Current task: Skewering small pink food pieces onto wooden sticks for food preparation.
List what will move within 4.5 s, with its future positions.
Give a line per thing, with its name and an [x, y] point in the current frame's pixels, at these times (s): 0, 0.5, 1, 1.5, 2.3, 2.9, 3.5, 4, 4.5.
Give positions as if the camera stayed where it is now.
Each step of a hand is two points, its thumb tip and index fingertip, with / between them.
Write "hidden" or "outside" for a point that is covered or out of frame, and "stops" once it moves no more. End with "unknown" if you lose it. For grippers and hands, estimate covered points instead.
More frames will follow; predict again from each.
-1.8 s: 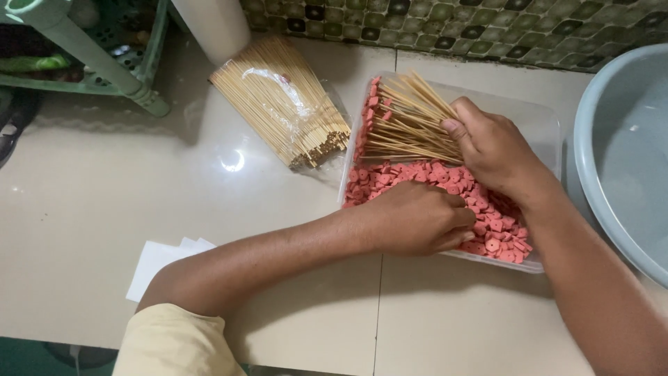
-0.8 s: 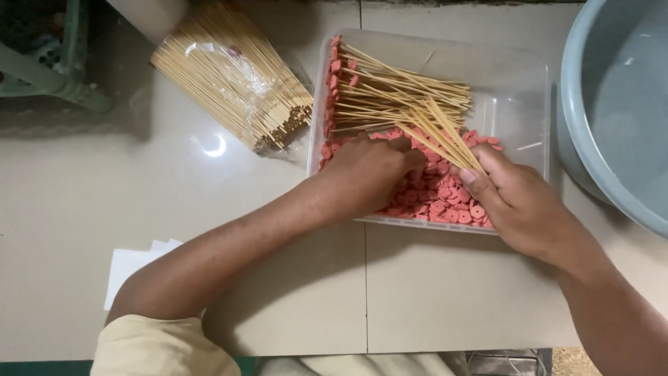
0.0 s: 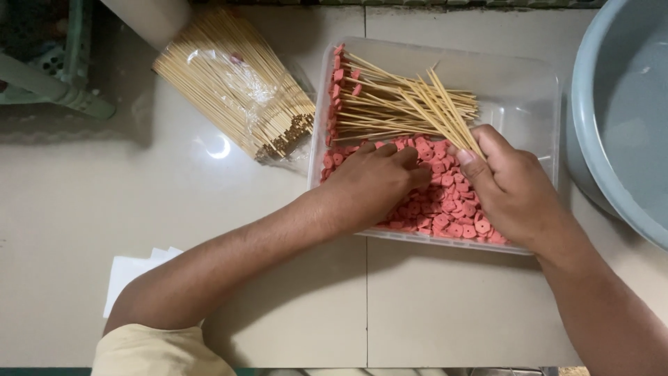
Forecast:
bunch of wooden skewers: [451, 120] [470, 113] [483, 118] [490, 123] [490, 120] [493, 119] [467, 117] [447, 108] [406, 52]
small pink food slice: hidden hidden [420, 91] [408, 67] [413, 71] [419, 84] [375, 111] [375, 111] hidden
single wooden skewer: hidden hidden [457, 116] [453, 115] [450, 120] [453, 124] [417, 134] [417, 134] hidden
left hand: [400, 190]/[421, 182] [421, 188]/[430, 181] [416, 102]/[420, 86] [398, 77]/[413, 65] [401, 83]/[416, 65] [415, 95]/[426, 79] [448, 185]/[451, 184] [449, 220]/[435, 220] [446, 226]/[443, 215]
right hand: [460, 153]/[469, 166] [475, 147]/[465, 143] [477, 152]/[480, 162] [473, 154]/[481, 148] [476, 153]/[478, 143] [476, 152]/[480, 146] [472, 147]/[469, 153] [454, 138]/[464, 149] [418, 85]/[417, 84]

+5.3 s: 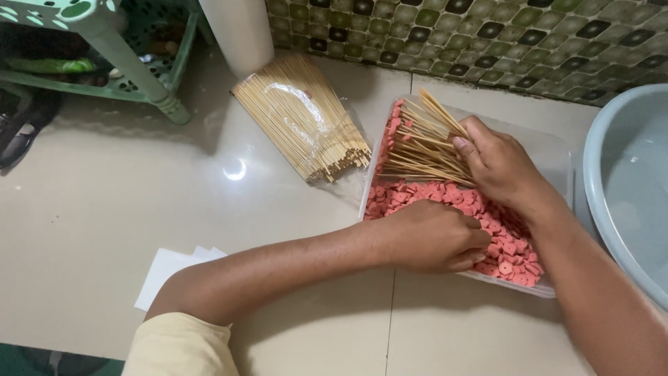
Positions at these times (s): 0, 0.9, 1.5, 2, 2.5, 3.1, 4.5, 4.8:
bunch of wooden skewers: [448, 120] [460, 112] [465, 164] [464, 168] [464, 171] [464, 170] [516, 153] [517, 158]
left hand: [477, 255]/[471, 251] [478, 257]/[469, 251] [453, 220]/[451, 220] [435, 222]/[456, 210] [432, 227]/[447, 217] [425, 225]/[447, 214] [453, 119]/[456, 103] [455, 122]/[459, 104]
right hand: [459, 142]/[458, 145] [467, 132]/[461, 134] [478, 189]/[484, 197] [476, 191]/[473, 195] [474, 193]/[474, 197] [473, 193]/[473, 198] [505, 174]/[510, 159] [500, 180]/[510, 174]

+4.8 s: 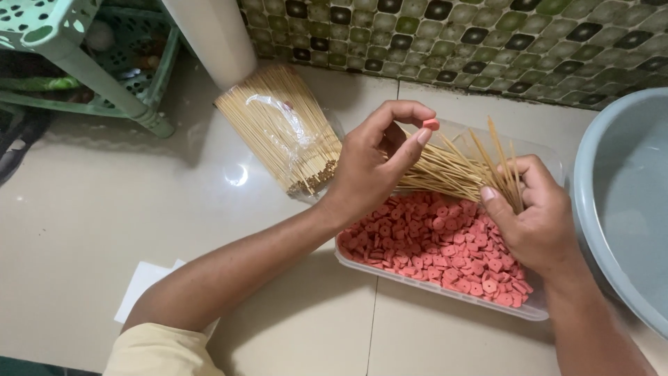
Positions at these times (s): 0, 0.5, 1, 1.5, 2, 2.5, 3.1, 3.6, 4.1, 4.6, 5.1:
bunch of wooden skewers: [501, 170] [504, 169] [501, 167] [500, 169] [505, 167] [510, 161] [512, 161] [513, 160] [516, 159] [517, 159] [521, 153]
small pink food slice: [431, 124] [431, 128] [430, 128] [431, 131] [441, 131] [454, 124] [456, 123] [456, 122] [459, 122] [462, 122] [465, 122]
single wooden skewer: [466, 161] [470, 161] [467, 161] [467, 167] [475, 165] [480, 162] [482, 161] [483, 160] [486, 160] [483, 162] [489, 163]
left hand: [427, 136]/[430, 118] [427, 140]/[431, 123] [430, 140]/[432, 124] [430, 143]/[433, 128] [430, 153]/[446, 124] [433, 162]/[457, 115] [434, 165]/[456, 116] [432, 162]/[454, 112] [433, 164]/[460, 116] [438, 166]/[461, 119] [438, 166]/[464, 126]
right hand: [484, 193]/[494, 187] [486, 190]/[495, 191] [485, 188]/[490, 188] [481, 188]/[487, 187] [486, 186]/[492, 184] [492, 182]/[499, 181] [493, 180]/[501, 183] [493, 181]/[501, 181] [496, 180]/[503, 179] [500, 176]/[501, 179] [506, 171]/[502, 176]

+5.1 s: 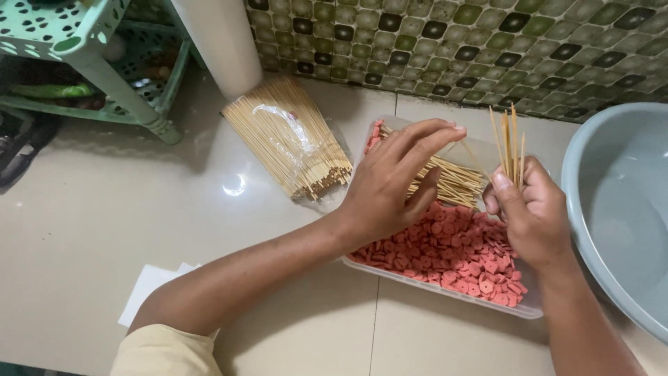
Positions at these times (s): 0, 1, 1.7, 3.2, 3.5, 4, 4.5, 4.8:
bunch of wooden skewers: [511, 159] [509, 157] [477, 151] [428, 132] [428, 132] [456, 121] [450, 213] [445, 213]
small pink food slice: [459, 131] [456, 133] [420, 139] hidden hidden hidden hidden hidden
single wooden skewer: [482, 168] [480, 169] [452, 163] hidden hidden hidden hidden hidden
left hand: [435, 170]/[459, 132] [441, 172]/[460, 140] [457, 266]/[442, 265] [449, 266]/[441, 264] [449, 267]/[439, 267] [447, 265]/[442, 258] [425, 229]/[436, 235] [412, 228]/[424, 227]
right hand: [498, 175]/[494, 181] [496, 177]/[495, 184] [475, 171]/[478, 187] [439, 148]/[439, 147] [440, 145]/[442, 147] [461, 148]/[463, 149] [464, 235]/[461, 241] [463, 237]/[465, 236]

